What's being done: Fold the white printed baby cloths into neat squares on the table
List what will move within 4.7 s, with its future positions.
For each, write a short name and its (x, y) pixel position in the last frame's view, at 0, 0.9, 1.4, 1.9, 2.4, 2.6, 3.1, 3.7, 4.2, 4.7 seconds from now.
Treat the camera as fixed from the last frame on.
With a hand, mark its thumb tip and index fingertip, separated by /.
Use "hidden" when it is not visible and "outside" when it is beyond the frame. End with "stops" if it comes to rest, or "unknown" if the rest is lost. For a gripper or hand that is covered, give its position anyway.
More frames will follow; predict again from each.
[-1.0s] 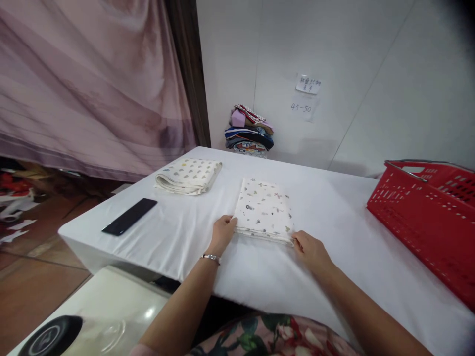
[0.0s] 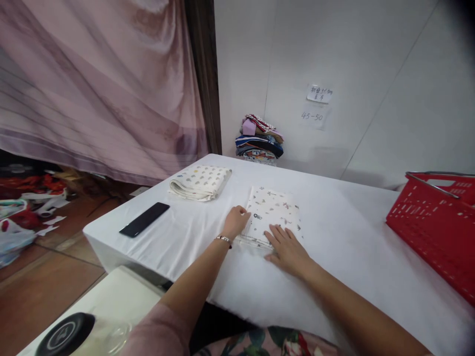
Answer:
left hand: (248, 214)/(245, 214) (252, 204)/(248, 207) (254, 207)/(250, 200) (263, 230)/(262, 217) (262, 235)/(264, 223) (262, 235)/(264, 225) (246, 228)/(242, 220) (256, 222)/(252, 210) (291, 235)/(295, 228) (290, 234)/(295, 231)

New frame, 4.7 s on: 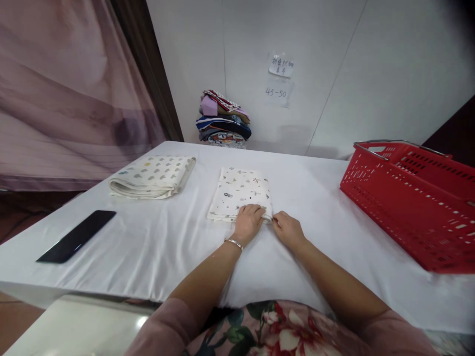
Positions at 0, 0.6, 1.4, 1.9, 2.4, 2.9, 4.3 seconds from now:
left hand: (262, 217)/(266, 213) (269, 219)/(271, 214) (260, 220)/(262, 216) (207, 214)/(209, 213) (211, 217)/(217, 214) (209, 215)/(213, 215) (227, 223)/(228, 218)

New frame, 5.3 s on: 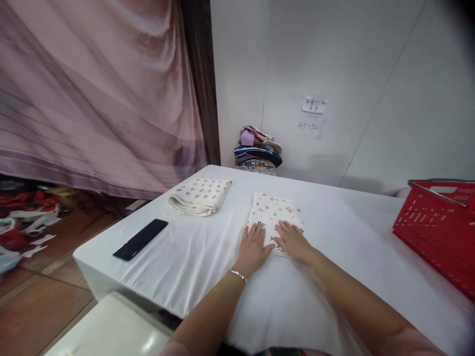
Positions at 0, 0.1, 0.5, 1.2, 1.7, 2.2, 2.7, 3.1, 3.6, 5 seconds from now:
white baby cloth with small animal print: (275, 220) (276, 219) (277, 223) (278, 229) (277, 230) (278, 224) (272, 187) (269, 207) (267, 216) (265, 215)
left hand: (273, 245)/(267, 230) (272, 245)/(267, 230) (273, 244)/(266, 229) (250, 230)/(250, 221) (250, 233)/(244, 223) (250, 234)/(244, 220) (242, 185)/(242, 182) (240, 223)/(247, 219) (245, 240)/(247, 231) (258, 228)/(258, 230)
right hand: (276, 237)/(274, 227) (276, 238)/(274, 228) (259, 214)/(256, 206) (257, 204)/(254, 200) (259, 202)/(262, 198) (274, 191)/(269, 187) (292, 161)/(293, 158) (298, 217)/(294, 213) (311, 240)/(300, 231) (299, 233)/(294, 233)

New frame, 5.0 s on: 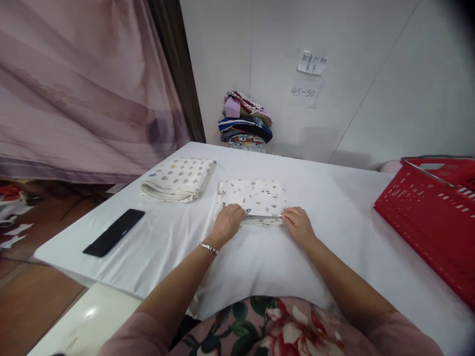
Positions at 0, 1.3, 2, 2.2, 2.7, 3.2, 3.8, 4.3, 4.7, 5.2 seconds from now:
left hand: (243, 215)/(244, 216) (210, 227)/(213, 217) (214, 223)/(213, 224) (217, 225)/(216, 225) (217, 225)/(215, 226) (216, 224)/(215, 226) (212, 220)/(220, 216) (213, 216)/(220, 215) (213, 218)/(220, 218) (212, 224)/(220, 220)
right hand: (285, 217)/(280, 216) (290, 225)/(285, 217) (291, 224)/(288, 216) stops

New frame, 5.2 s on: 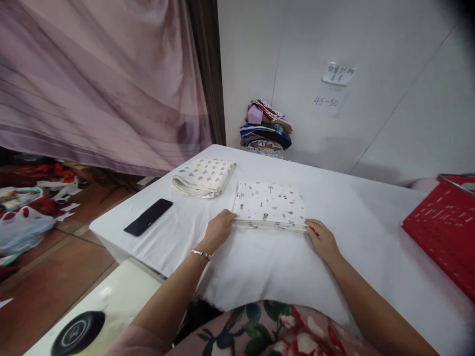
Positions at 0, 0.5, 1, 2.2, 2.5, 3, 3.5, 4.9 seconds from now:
white baby cloth with small animal print: (270, 206) (269, 205) (270, 204) (270, 206) (272, 201) (272, 195) (272, 196) (285, 204)
left hand: (231, 220)/(238, 218) (237, 220)/(239, 217) (237, 221)/(239, 220) (241, 206)/(233, 202) (245, 200)/(240, 192) (252, 201)/(250, 192) (255, 211)/(260, 209) (271, 239)/(279, 237)
right hand: (309, 229)/(304, 224) (307, 232)/(303, 221) (310, 231)/(303, 224) (292, 205)/(301, 194) (295, 197)/(302, 187) (295, 205)/(291, 200) (290, 217)/(283, 213) (264, 219)/(258, 211)

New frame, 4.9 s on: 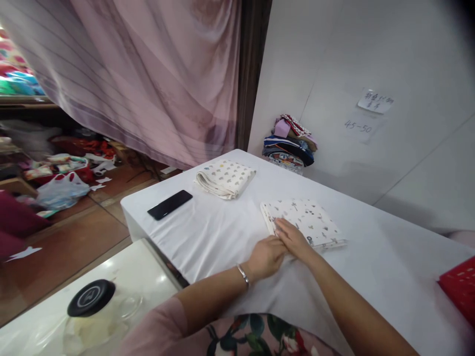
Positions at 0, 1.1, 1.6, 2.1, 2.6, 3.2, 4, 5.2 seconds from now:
left hand: (283, 255)/(291, 254) (260, 205)/(265, 203) (262, 209)/(266, 202) (261, 204)/(265, 203) (263, 206)/(268, 200) (275, 211)/(278, 205) (288, 232)/(289, 223) (268, 241)/(281, 237)
right hand: (277, 232)/(272, 222) (274, 238)/(271, 225) (274, 239)/(270, 225) (274, 238)/(270, 225) (273, 238)/(270, 224) (275, 237)/(270, 226) (344, 233)/(338, 227) (335, 245)/(343, 248)

